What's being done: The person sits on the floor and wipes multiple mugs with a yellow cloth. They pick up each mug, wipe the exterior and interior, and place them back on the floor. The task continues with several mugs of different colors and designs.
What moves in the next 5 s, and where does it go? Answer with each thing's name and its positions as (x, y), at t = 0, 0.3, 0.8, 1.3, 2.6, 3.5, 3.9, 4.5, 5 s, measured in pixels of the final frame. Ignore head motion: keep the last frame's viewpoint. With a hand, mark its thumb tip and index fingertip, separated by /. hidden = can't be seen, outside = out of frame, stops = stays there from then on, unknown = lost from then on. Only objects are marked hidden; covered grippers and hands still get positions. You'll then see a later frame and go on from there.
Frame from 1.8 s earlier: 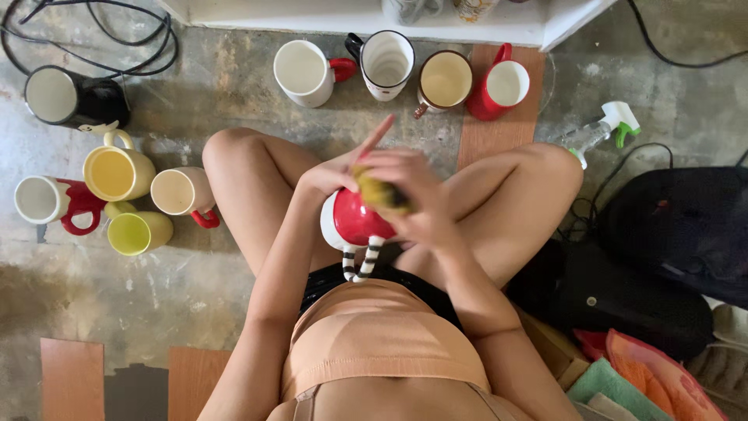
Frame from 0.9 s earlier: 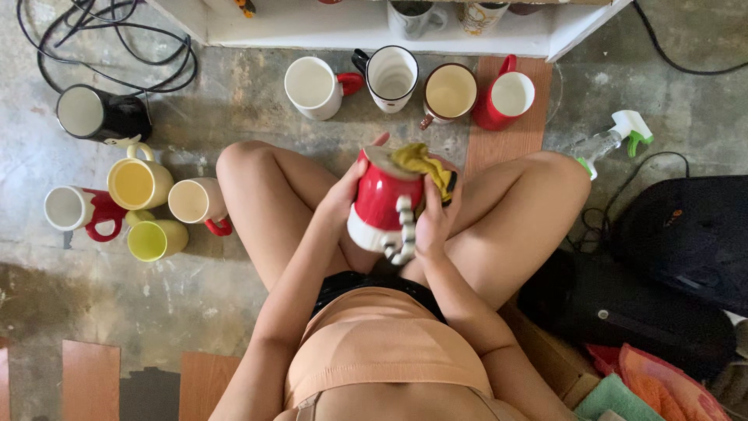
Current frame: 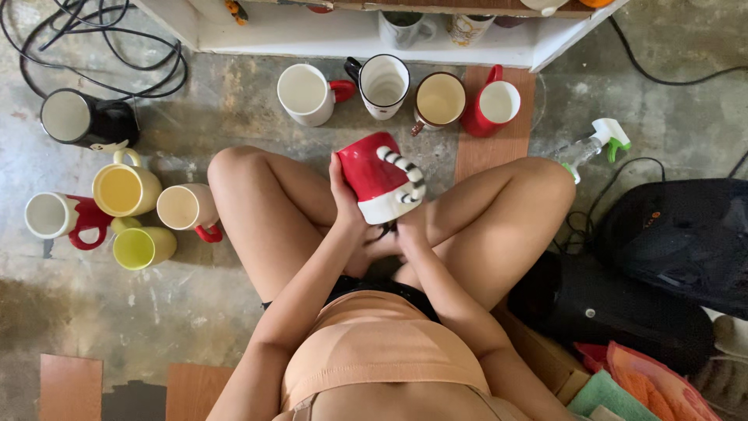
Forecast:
red and white mug with striped handle: (378, 178) (384, 166) (377, 161) (378, 145) (362, 138) stops
yellow cloth with black trim: (387, 228) (420, 189) (408, 166) (409, 160) (296, 77) (300, 115) (211, 169) (225, 189) (330, 169)
cream mug with red handle: (187, 208) (187, 208) (187, 208) (187, 208) (187, 208) (187, 208) (187, 208) (169, 223) (251, 209)
left hand: (332, 154)/(368, 149) (344, 159)/(371, 146) (373, 163)/(346, 140) (369, 148)/(353, 120) (280, 118)/(312, 98) (218, 211)/(216, 204) (226, 233)/(222, 234) (172, 242)/(176, 243) (245, 233)/(237, 213)
right hand: (395, 195)/(402, 179) (408, 180)/(413, 163) (401, 159)/(407, 148) (399, 149)/(408, 144) (308, 79)/(290, 74) (314, 111)/(304, 101) (224, 160)/(215, 157) (233, 181)/(223, 177) (333, 158)/(324, 155)

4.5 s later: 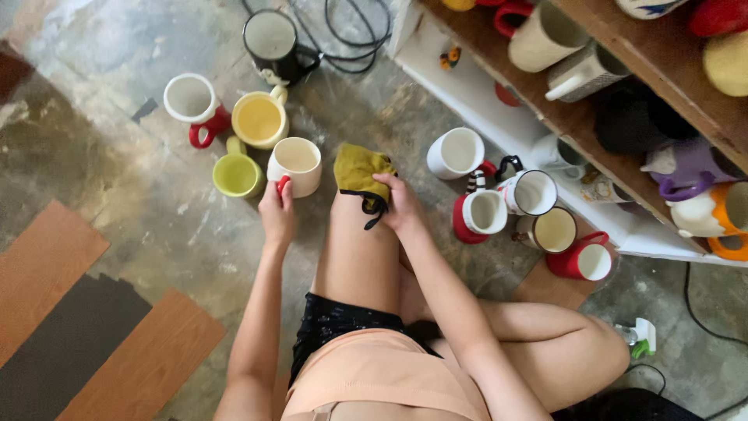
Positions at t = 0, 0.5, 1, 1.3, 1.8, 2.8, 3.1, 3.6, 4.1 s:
yellow cloth with black trim: (362, 175) (445, 220) (519, 279) (500, 293) (500, 277) (520, 300) (570, 292) hidden hidden
cream mug with red handle: (294, 166) (425, 216) (502, 264) (498, 258) (496, 260) (520, 238) (507, 219) (519, 234) (537, 283)
left hand: (288, 183)/(286, 185) (413, 231)/(420, 212) (516, 228)/(516, 213) (508, 224)/(506, 221) (510, 231)/(513, 229) (498, 200)/(498, 201) (485, 172)/(488, 174) (520, 211)/(524, 209) (541, 277)/(549, 273)
right hand: (377, 175)/(366, 166) (457, 214)/(446, 206) (502, 287)/(517, 273) (491, 317)/(508, 299) (470, 279)/(473, 261) (526, 297)/(523, 280) (579, 307)/(571, 284) (489, 258)/(495, 239) (463, 297)/(481, 267)

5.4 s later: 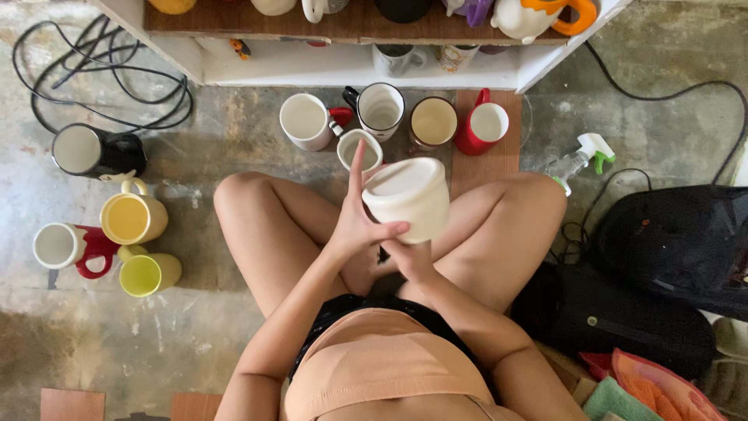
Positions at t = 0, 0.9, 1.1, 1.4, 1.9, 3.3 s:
yellow cloth with black trim: hidden hidden (381, 255) (376, 240) (368, 214) hidden
cream mug with red handle: (407, 200) (381, 188) (381, 193) (394, 192) (357, 171) (340, 155)
left hand: (407, 227)/(357, 143) (367, 223)/(333, 135) (365, 230)/(340, 133) (381, 228)/(356, 136) (304, 161)/(329, 148) (279, 140)/(316, 134)
right hand: (383, 237)/(385, 213) (371, 222)/(363, 211) (367, 238)/(368, 214) (372, 220)/(375, 198) (350, 222)/(360, 185) (351, 181)/(348, 167)

